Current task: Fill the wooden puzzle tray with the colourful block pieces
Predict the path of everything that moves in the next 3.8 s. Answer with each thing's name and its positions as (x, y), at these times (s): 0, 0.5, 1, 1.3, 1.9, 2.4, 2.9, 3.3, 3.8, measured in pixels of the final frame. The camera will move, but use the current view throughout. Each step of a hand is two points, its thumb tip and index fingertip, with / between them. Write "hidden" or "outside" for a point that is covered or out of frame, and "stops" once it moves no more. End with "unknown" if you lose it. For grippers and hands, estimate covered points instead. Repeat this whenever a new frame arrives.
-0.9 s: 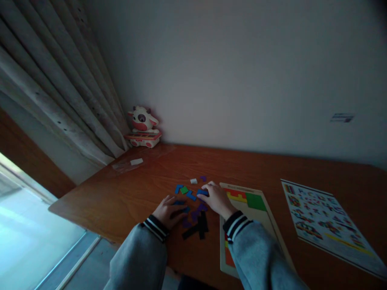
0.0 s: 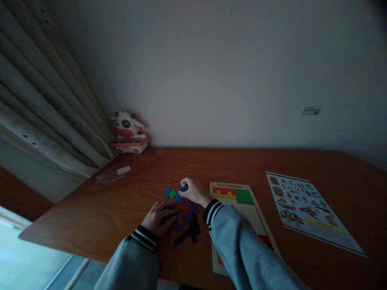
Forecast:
blue L-shaped block: (184, 188) (222, 198) (220, 200) stops
blue L-shaped block: (170, 207) (170, 207) (170, 207) (170, 207) (170, 207) (175, 204) (199, 201) (224, 198) (231, 202)
left hand: (175, 216)/(179, 212) (175, 214)/(179, 210) (174, 213)/(179, 210) (175, 214)/(180, 210) (177, 212)/(181, 209) (184, 204)/(184, 194) (189, 197)/(195, 195) (221, 203)/(223, 204) (219, 214)/(222, 202)
right hand: (179, 192)/(180, 185) (220, 203)/(215, 192) (224, 215)/(216, 205) (223, 227)/(215, 212) (234, 241)/(227, 237) (236, 241)/(229, 234) (233, 232)/(225, 226) (233, 208)/(226, 202) (245, 210)/(233, 208)

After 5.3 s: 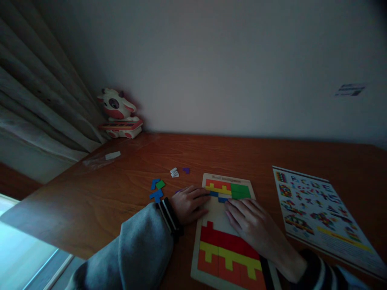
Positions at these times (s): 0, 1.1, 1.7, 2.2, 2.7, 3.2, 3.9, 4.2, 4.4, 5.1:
blue L-shaped block: (157, 198) (157, 198) (157, 198) (157, 198) (157, 198) (157, 198) (155, 201) (155, 197) (156, 196) (214, 204)
left hand: (208, 212)/(212, 200) (208, 210)/(211, 198) (178, 175)/(178, 168) (182, 200)/(186, 193) (163, 231)/(175, 218) (158, 197)/(163, 185) (155, 203)/(162, 195) (159, 199)/(160, 191) (159, 199)/(159, 188) (212, 202)/(211, 200)
right hand: (231, 213)/(225, 208) (241, 203)/(234, 194) (244, 201)/(239, 195) (243, 202)/(239, 196) (244, 202)/(239, 197) (245, 203)/(240, 197) (246, 199)/(242, 194) (250, 194)/(246, 191) (253, 193)/(248, 190) (233, 213)/(229, 203)

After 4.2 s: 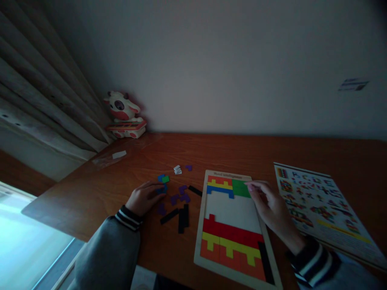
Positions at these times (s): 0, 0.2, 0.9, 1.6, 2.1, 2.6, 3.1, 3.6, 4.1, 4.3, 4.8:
blue L-shaped block: (161, 190) (161, 189) (214, 194) (250, 186) (244, 200) (246, 199) stops
purple block: (189, 168) (189, 168) (189, 168) (189, 168) (189, 168) (189, 168) (189, 168) (189, 168) (191, 172) (191, 174) (193, 177)
left hand: (163, 194)/(165, 187) (164, 194)/(163, 184) (214, 196)/(213, 194) (216, 194)/(217, 189) (216, 194)/(217, 193) (217, 195)/(217, 194) (214, 194)/(216, 192) (186, 172)/(187, 167) (192, 174)/(195, 173) (193, 175)/(195, 174) (195, 180)/(196, 175)
right hand: (250, 188)/(247, 186) (253, 187)/(248, 184) (234, 206)/(230, 197) (255, 190)/(252, 183) (256, 213)/(247, 209) (255, 214)/(247, 210) (255, 209)/(248, 203) (256, 205)/(251, 197) (259, 200)/(256, 193) (261, 199)/(258, 192) (260, 197)/(256, 191)

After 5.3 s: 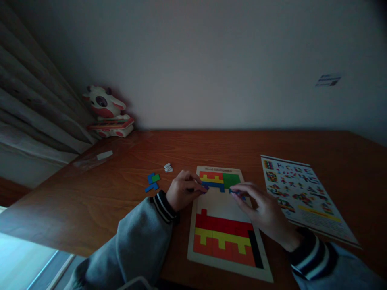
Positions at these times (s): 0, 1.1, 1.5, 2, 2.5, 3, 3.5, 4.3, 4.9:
purple block: (237, 193) (227, 198) (228, 197) (228, 196) (227, 193) stops
left hand: (204, 191)/(205, 191) (213, 205)/(217, 195) (210, 198)/(213, 195) (211, 198)/(213, 197) (212, 198)/(216, 192) (223, 206)/(227, 195) (222, 211)/(226, 198) (221, 210)/(227, 197) (220, 204)/(227, 198)
right hand: (236, 197)/(231, 190) (230, 206)/(226, 199) (233, 205)/(226, 201) (232, 202)/(229, 203) (231, 198)/(229, 197) (233, 200)/(232, 201) (233, 198)/(230, 197) (234, 195)/(229, 191) (246, 188)/(241, 183)

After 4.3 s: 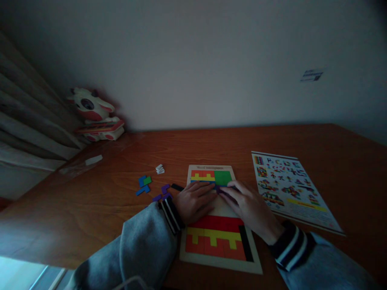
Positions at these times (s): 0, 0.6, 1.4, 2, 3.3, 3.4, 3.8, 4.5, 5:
black bar block: (177, 187) (177, 187) (177, 187) (177, 187) (175, 191) (177, 190) (173, 191) (171, 207) (168, 207)
black bar block: hidden hidden (158, 223) (158, 223) hidden hidden hidden (149, 223) (148, 217)
left hand: (213, 209)/(218, 195) (211, 203)/(218, 196) (144, 203)/(148, 187) (149, 234)/(165, 218) (166, 221)/(171, 214) (164, 219)/(171, 214) (163, 220)/(169, 216) (158, 229)/(162, 225) (155, 220)/(161, 215)
right hand: (225, 193)/(221, 190) (237, 185)/(231, 181) (233, 186)/(232, 180) (237, 189)/(235, 182) (185, 196)/(181, 193) (181, 194)/(179, 191) (179, 194)/(177, 191) (180, 208)/(174, 206) (177, 213)/(173, 210)

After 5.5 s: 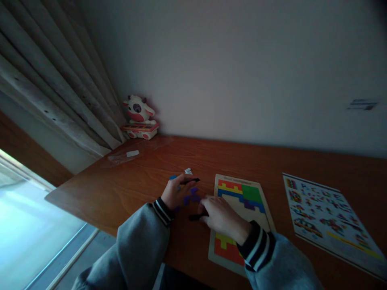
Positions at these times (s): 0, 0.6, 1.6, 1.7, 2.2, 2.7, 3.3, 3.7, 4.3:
black bar block: (229, 198) (268, 187) (254, 205) (249, 209) (241, 214) (245, 212) (250, 209) (256, 220) (258, 222)
black bar block: (190, 180) (226, 183) (230, 191) (230, 191) (230, 192) (230, 192) (232, 195) (236, 212) (236, 215)
black bar block: (197, 217) (272, 190) (251, 210) (247, 214) (240, 220) stops
black bar block: hidden (272, 189) (259, 206) (254, 209) (246, 214) (250, 211) (254, 208) (260, 220) (263, 221)
left hand: (194, 183)/(196, 179) (232, 185)/(232, 183) (235, 192)/(234, 192) (235, 191)/(234, 191) (235, 193)/(234, 192) (235, 194)/(234, 193) (237, 197)/(236, 196) (244, 214)/(246, 214) (244, 219)/(247, 218)
right hand: (204, 218)/(199, 214) (270, 195)/(267, 191) (256, 214)/(252, 213) (253, 218)/(249, 214) (249, 221)/(241, 216) (248, 223)/(239, 218) (258, 216)/(249, 209) (264, 222)/(261, 222) (263, 228)/(258, 223)

